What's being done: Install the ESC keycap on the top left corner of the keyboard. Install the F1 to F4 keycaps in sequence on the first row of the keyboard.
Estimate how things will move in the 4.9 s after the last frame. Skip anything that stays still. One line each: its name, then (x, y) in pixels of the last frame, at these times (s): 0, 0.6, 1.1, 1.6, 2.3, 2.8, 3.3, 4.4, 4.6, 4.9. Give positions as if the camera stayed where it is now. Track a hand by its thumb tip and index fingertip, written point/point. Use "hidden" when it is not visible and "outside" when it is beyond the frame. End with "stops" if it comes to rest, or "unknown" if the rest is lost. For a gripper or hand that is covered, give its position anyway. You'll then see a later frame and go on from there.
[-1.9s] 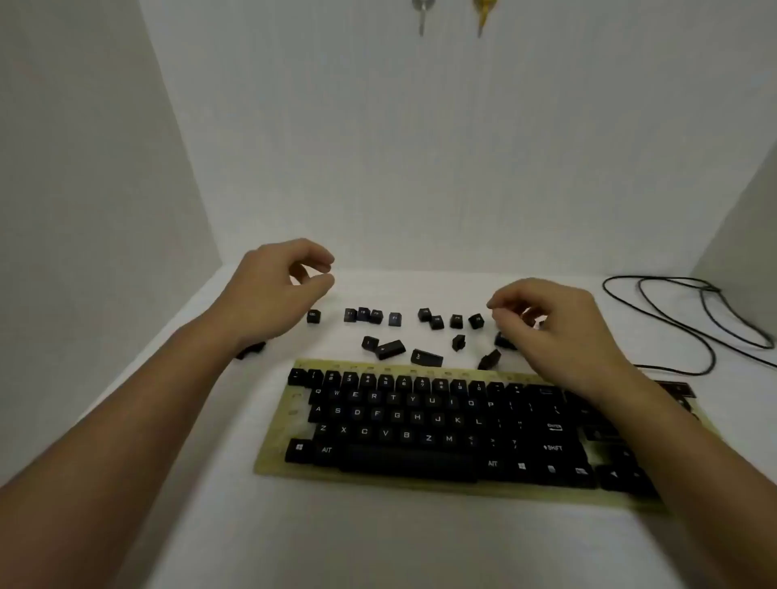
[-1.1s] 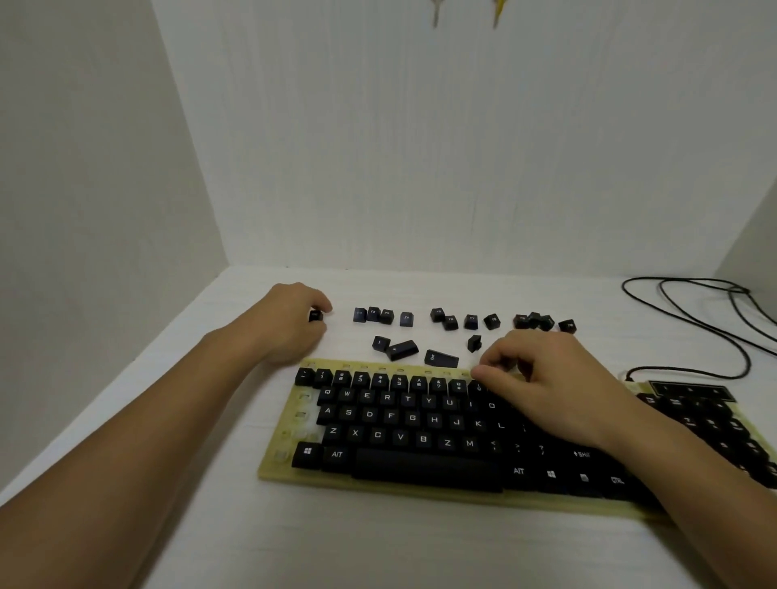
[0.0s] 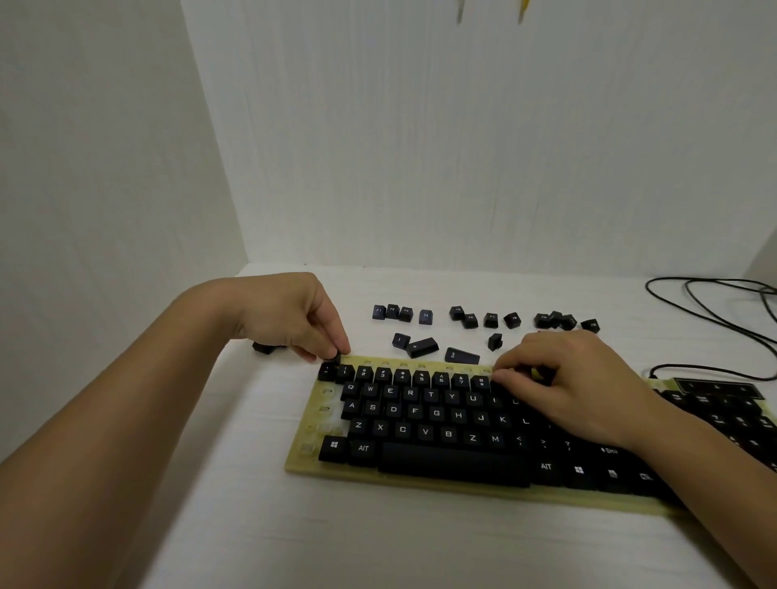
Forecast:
black F1 keycap: (379, 312) (379, 312) (380, 310) (377, 320) (368, 359) stops
black F2 keycap: (392, 311) (392, 311) (392, 311) (392, 311) (392, 311) (392, 311) (392, 311) (387, 350) (385, 355) (385, 359)
left hand: (331, 355)/(347, 353) (330, 361)/(343, 352) (380, 314)/(385, 295) (375, 324)/(381, 317) (367, 355)/(380, 349) (368, 357)/(377, 353) (393, 310)/(395, 291) (389, 351)/(399, 346) (386, 353)/(399, 345) (389, 356)/(402, 352)

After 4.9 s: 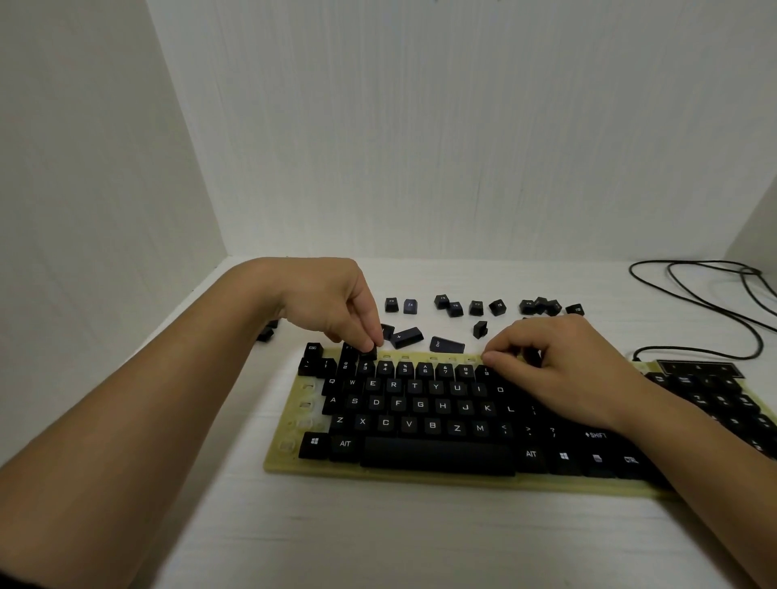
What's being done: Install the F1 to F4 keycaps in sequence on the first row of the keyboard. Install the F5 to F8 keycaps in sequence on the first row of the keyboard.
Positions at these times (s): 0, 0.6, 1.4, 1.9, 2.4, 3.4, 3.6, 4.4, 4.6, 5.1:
black F3 keycap: (391, 305) (391, 305) (389, 305) (391, 312) (394, 321) (385, 353) stops
black F4 keycap: (410, 306) (410, 306) (410, 306) (410, 306) (410, 306) (410, 306) (410, 306) (425, 301) (427, 325) (405, 355)
left hand: (372, 349)/(385, 345) (372, 319)/(380, 327) (393, 308)/(402, 308) (382, 300)/(390, 310) (386, 320)/(404, 314) (390, 342)/(395, 345) (397, 295)/(413, 287) (422, 304)/(439, 302) (427, 331)/(443, 320) (410, 349)/(420, 344)

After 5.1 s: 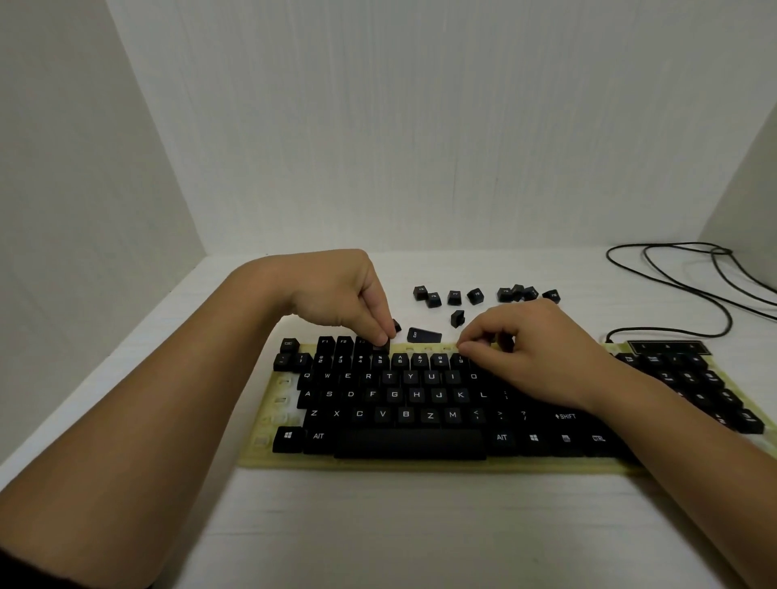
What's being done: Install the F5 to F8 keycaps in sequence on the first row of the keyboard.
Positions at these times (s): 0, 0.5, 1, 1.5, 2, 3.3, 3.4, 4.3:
black F5 keycap: (420, 293) (420, 293) (420, 293) (420, 293) (417, 291) (407, 342) stops
left hand: (385, 340)/(395, 335) (386, 342)/(392, 338) (388, 298)/(376, 323) (359, 331)/(368, 335) (358, 325)/(367, 334) stops
right hand: (461, 343)/(459, 350) (461, 342)/(460, 353) (460, 344)/(460, 354) (427, 275)/(423, 270) (420, 293)/(407, 284) (416, 344)/(407, 339) (416, 346)/(407, 343) (416, 347)/(409, 354)

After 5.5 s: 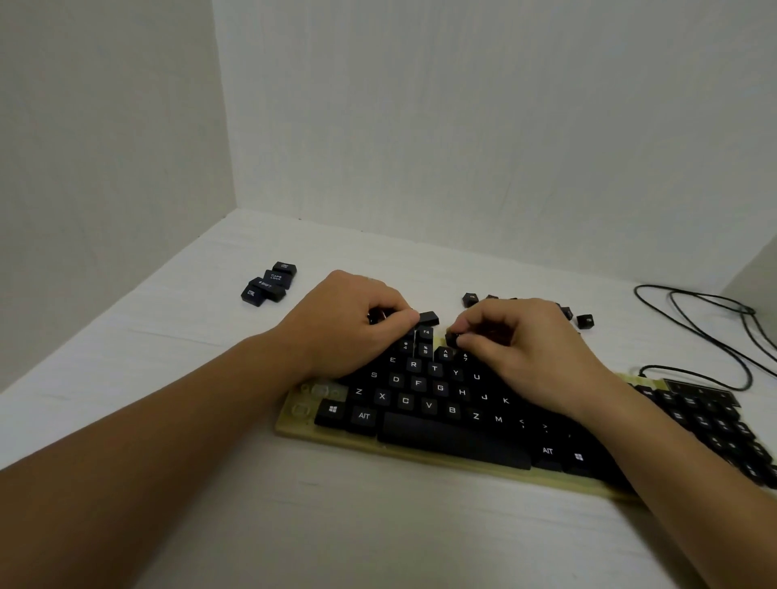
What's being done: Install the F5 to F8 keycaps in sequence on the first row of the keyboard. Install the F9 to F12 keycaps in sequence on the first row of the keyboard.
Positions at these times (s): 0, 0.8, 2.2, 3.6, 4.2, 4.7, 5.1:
right hand: (456, 339)/(449, 338) (461, 337)/(452, 338) (463, 331)/(457, 329) (456, 337)/(450, 333) (482, 304)/(467, 305) (476, 302)/(459, 287) (479, 302)/(481, 296)

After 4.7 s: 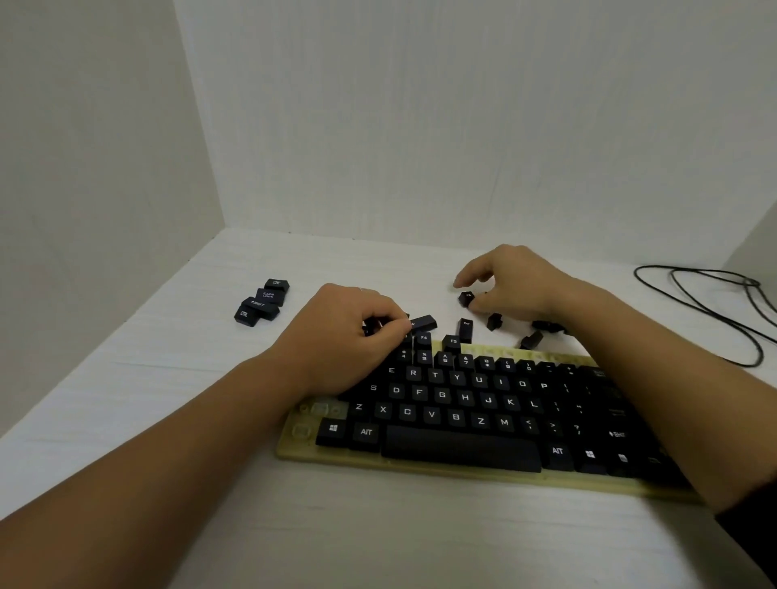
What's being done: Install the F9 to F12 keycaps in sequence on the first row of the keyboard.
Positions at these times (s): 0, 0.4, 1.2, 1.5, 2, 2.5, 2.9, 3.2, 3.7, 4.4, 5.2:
black F6 keycap: (466, 299) (472, 292) (471, 341) stops
black F7 keycap: (489, 300) (489, 300) (489, 300) (489, 300) (489, 300) (489, 300) (486, 300) (492, 281) (492, 342) stops
right hand: (472, 301)/(455, 287) (475, 302)/(476, 295) (477, 340)/(471, 338) (477, 342)/(472, 341) (477, 346)/(470, 349) (518, 291)/(510, 292) (493, 302)/(481, 285) (494, 288)/(493, 279) (496, 354)/(495, 347) (492, 349)/(490, 346) (516, 318)/(514, 321)

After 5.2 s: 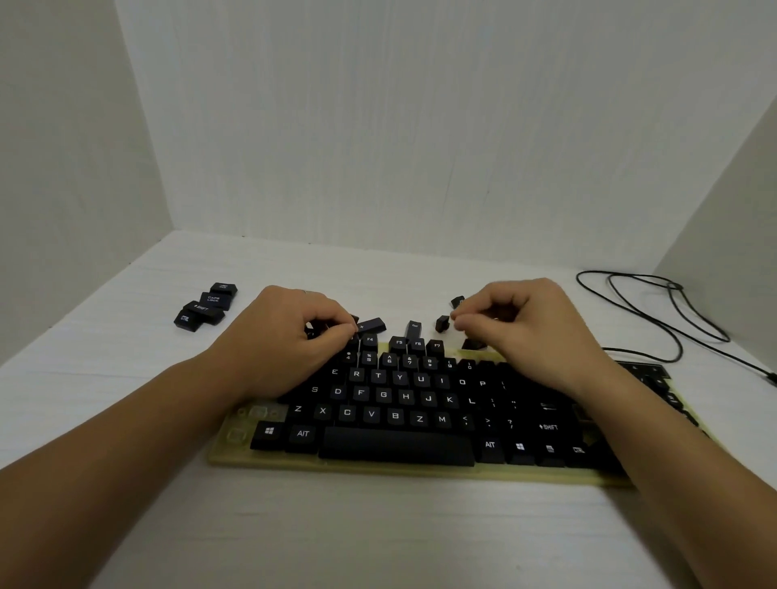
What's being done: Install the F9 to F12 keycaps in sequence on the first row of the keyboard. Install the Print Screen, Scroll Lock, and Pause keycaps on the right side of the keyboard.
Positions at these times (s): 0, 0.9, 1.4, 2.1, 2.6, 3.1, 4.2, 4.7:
black F8 keycap: (458, 302) (462, 304) (461, 292) (448, 340) (448, 349) (442, 345) (431, 348) (431, 348)
left hand: (348, 324)/(357, 336) (459, 296)/(470, 285) (460, 285)/(467, 284) (451, 335)/(467, 337) (458, 350)/(471, 344) (450, 343)/(468, 342) (487, 299)/(483, 282) (493, 308)/(490, 291)
right hand: (458, 319)/(455, 321) (530, 303)/(557, 331) (529, 309)/(556, 341) (515, 315)/(537, 349) (515, 316)/(551, 351) (515, 316)/(538, 351) (594, 297)/(602, 328) (582, 302)/(594, 332)

